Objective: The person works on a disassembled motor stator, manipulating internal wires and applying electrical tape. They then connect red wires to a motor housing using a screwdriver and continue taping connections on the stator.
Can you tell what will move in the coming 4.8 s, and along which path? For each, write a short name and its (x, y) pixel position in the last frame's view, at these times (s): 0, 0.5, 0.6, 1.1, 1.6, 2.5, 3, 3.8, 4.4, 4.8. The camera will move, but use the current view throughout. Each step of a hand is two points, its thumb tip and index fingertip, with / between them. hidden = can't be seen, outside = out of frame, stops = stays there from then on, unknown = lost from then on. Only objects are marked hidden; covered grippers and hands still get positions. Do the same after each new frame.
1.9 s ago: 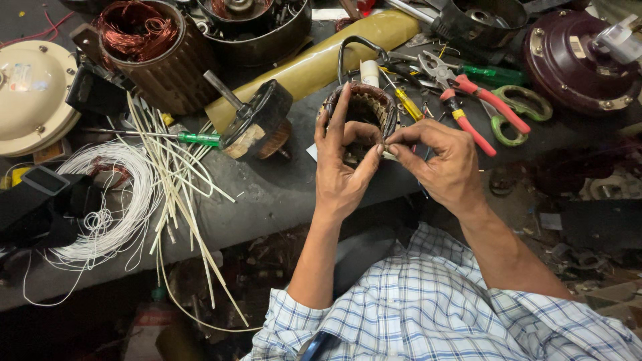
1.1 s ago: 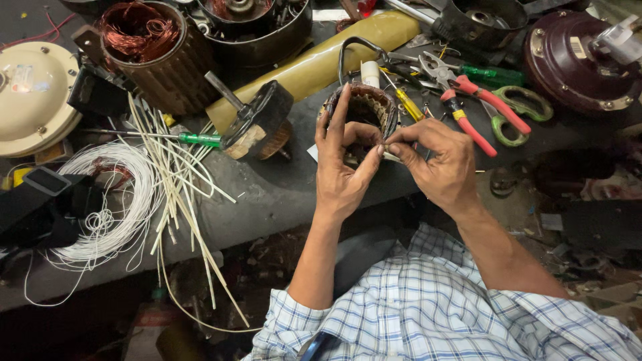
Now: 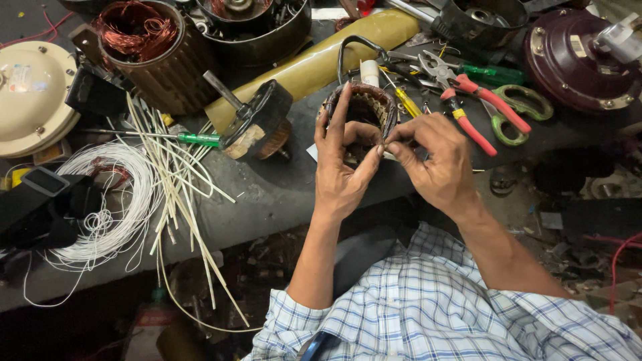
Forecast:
right hand: (386, 145)/(395, 139) (389, 137)/(399, 143) (389, 136)/(400, 144) (389, 151)/(396, 129) (386, 149)/(390, 140) (388, 155)/(393, 141) (387, 156)/(390, 145) (388, 166)/(399, 142) (390, 155)/(393, 138) (390, 156)/(396, 147)

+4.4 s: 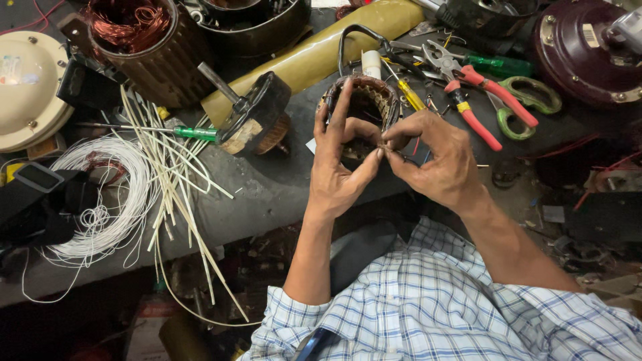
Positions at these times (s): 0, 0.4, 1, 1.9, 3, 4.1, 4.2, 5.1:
right hand: (389, 151)/(392, 134) (389, 152)/(395, 143) (382, 150)/(387, 141) (388, 148)/(396, 137) (385, 143)/(383, 118) (394, 133)/(402, 117) (404, 122)/(413, 106) (384, 143)/(395, 113)

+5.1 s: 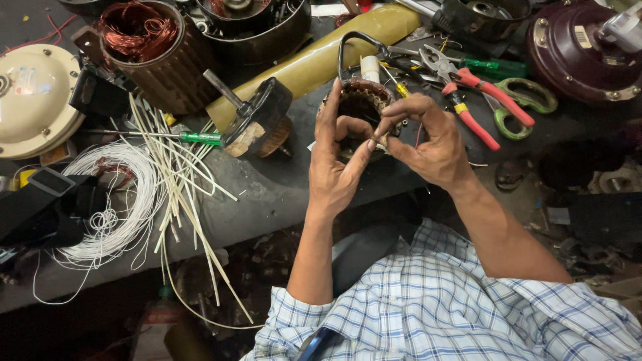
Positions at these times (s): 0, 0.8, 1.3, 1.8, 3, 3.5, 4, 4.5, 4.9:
right hand: (380, 142)/(389, 112) (391, 137)/(393, 113) (387, 148)/(397, 136) (381, 145)/(389, 130) (399, 133)/(397, 123) (386, 143)/(383, 121) (384, 152)/(393, 129) (385, 156)/(399, 134) (384, 156)/(400, 132)

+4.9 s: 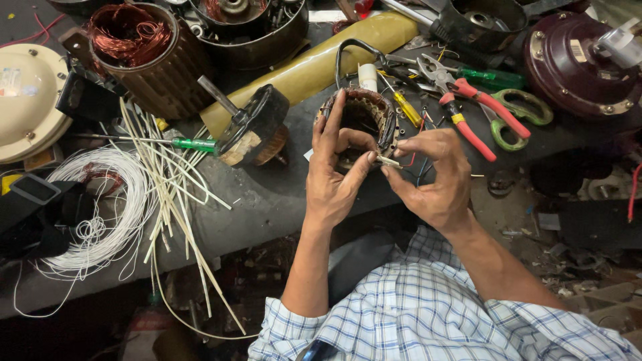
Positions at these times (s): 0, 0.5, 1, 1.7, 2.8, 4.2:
motor stator with windings and lead wires: (356, 127) (354, 128) (356, 131) (351, 145) (358, 140) (358, 140)
left hand: (375, 156)/(341, 94) (376, 159)/(342, 95) (379, 161)/(344, 97) (367, 175)/(347, 118) (483, 229)/(501, 187) (379, 217)/(383, 189)
right hand: (386, 166)/(404, 143) (384, 159)/(390, 139) (398, 173)/(404, 154) (521, 187)/(528, 175) (406, 115)/(409, 102) outside

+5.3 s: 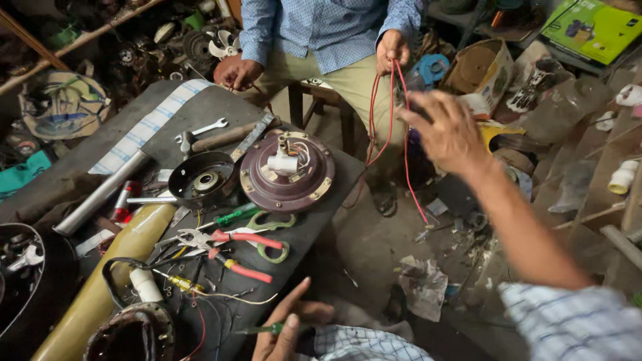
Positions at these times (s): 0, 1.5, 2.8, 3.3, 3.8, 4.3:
red wire leads: (399, 112) (419, 185) (392, 229) (394, 210) (388, 226) (395, 228)
small green tester screwdriver: (267, 329) (385, 252) (374, 240) (373, 233) (374, 239) (375, 244)
left hand: (289, 316)/(302, 283) (411, 262)/(409, 229) (398, 237)/(409, 237) (389, 240)/(393, 240) (392, 236)/(399, 240) (394, 236)/(403, 231)
right hand: (423, 126)/(399, 109) (428, 191)/(419, 207) (430, 260)/(429, 258) (386, 249)/(393, 234) (405, 227)/(404, 220) (412, 232)/(404, 227)

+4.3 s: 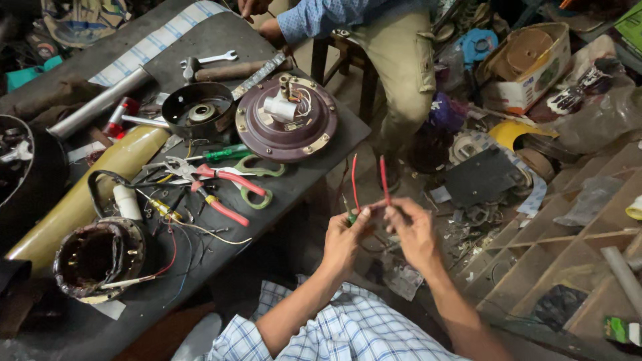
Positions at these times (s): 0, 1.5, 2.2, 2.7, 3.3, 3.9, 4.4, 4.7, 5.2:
red wire leads: (373, 203) (402, 204) (402, 202) (405, 199) (404, 198) (402, 192) (304, 169) (266, 207) (243, 220)
small green tester screwdriver: (350, 215) (267, 112) (264, 100) (266, 91) (281, 75) stops
left hand: (369, 209)/(380, 207) (262, 127)/(254, 123) (266, 112)/(249, 69) (251, 77)/(248, 52) (280, 70)/(284, 53) (264, 64)/(259, 55) (325, 198)/(330, 195) (280, 215)/(296, 209) (257, 229)/(271, 220)
right hand: (388, 209)/(382, 204) (401, 215)/(400, 209) (400, 214)/(399, 210) (404, 212)/(402, 209) (402, 209)/(400, 208) (401, 203)/(399, 194) (308, 186)/(305, 175) (316, 107)/(312, 93) (306, 81)/(291, 78)

